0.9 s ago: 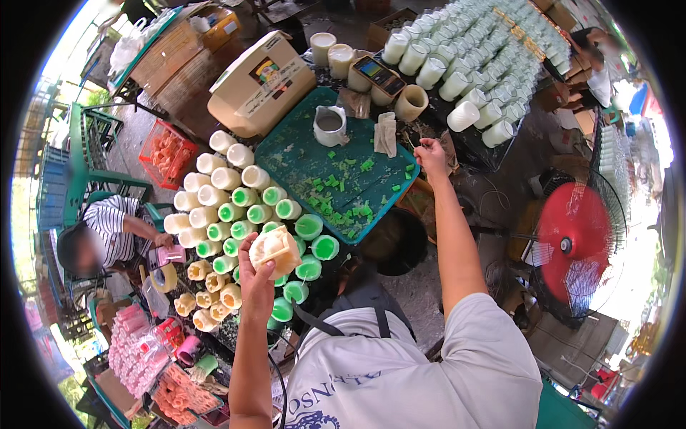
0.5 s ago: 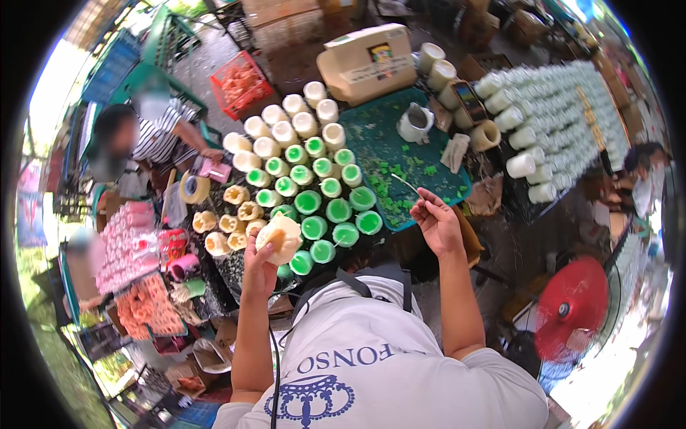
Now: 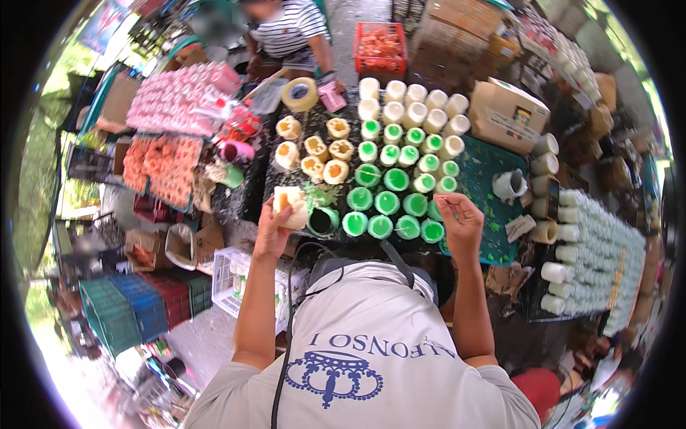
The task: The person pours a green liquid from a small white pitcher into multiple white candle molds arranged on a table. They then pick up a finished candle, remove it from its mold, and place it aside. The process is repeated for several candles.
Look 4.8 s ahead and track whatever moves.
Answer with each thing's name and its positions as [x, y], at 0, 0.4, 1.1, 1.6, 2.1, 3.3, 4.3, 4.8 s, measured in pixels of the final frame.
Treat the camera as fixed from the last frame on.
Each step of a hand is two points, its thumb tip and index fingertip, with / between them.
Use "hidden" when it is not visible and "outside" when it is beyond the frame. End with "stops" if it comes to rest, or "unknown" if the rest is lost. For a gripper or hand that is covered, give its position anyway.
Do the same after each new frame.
cream silicone candle mold: [289, 207] [301, 197] [308, 192] [295, 192] [300, 201] [289, 194] [285, 201] [282, 203]
thin candle wick: [429, 196] [394, 195] [325, 193] [319, 173] hidden [293, 193] hidden hidden
left hand: [287, 205]/[286, 191] [291, 192]/[303, 182] [315, 194]/[305, 175] [308, 204]/[286, 167] [309, 217]/[295, 184] [307, 204]/[287, 180] [298, 199]/[276, 184] [307, 206]/[273, 178]
right hand: [438, 201]/[437, 197] [324, 183]/[320, 187] [310, 175]/[312, 173] [326, 174]/[323, 169] [317, 188]/[318, 186] [307, 193]/[306, 188] [306, 205]/[303, 205] [302, 196]/[306, 191]

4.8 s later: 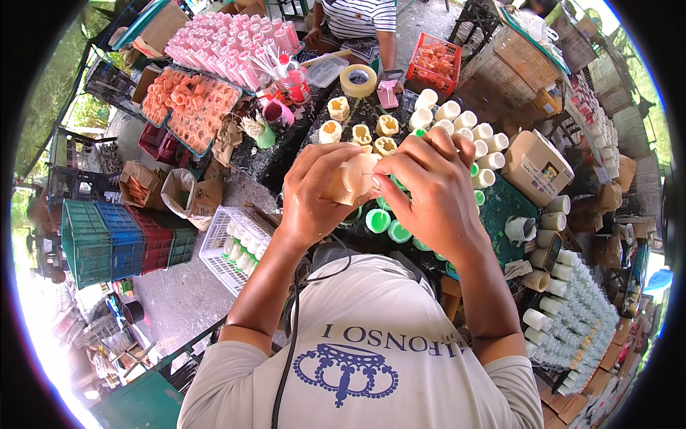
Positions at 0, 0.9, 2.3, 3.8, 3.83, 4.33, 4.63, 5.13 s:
cream silicone candle mold: [353, 179] [366, 171] [356, 167] [358, 160] [360, 160] [354, 161] [336, 147] [321, 144]
left hand: [373, 191]/[357, 151] [388, 188]/[374, 146] [327, 141]/[348, 138] [353, 140]/[374, 135] [352, 139]/[373, 135] [355, 145]/[381, 136] [327, 151]/[353, 137] [316, 132]/[341, 133]
right hand: [384, 180]/[392, 176] [387, 172]/[393, 172] [424, 182]/[422, 167] [373, 173]/[376, 165] [374, 173]/[378, 166] [368, 176]/[372, 167] [345, 205]/[349, 189] [511, 266]/[513, 269]

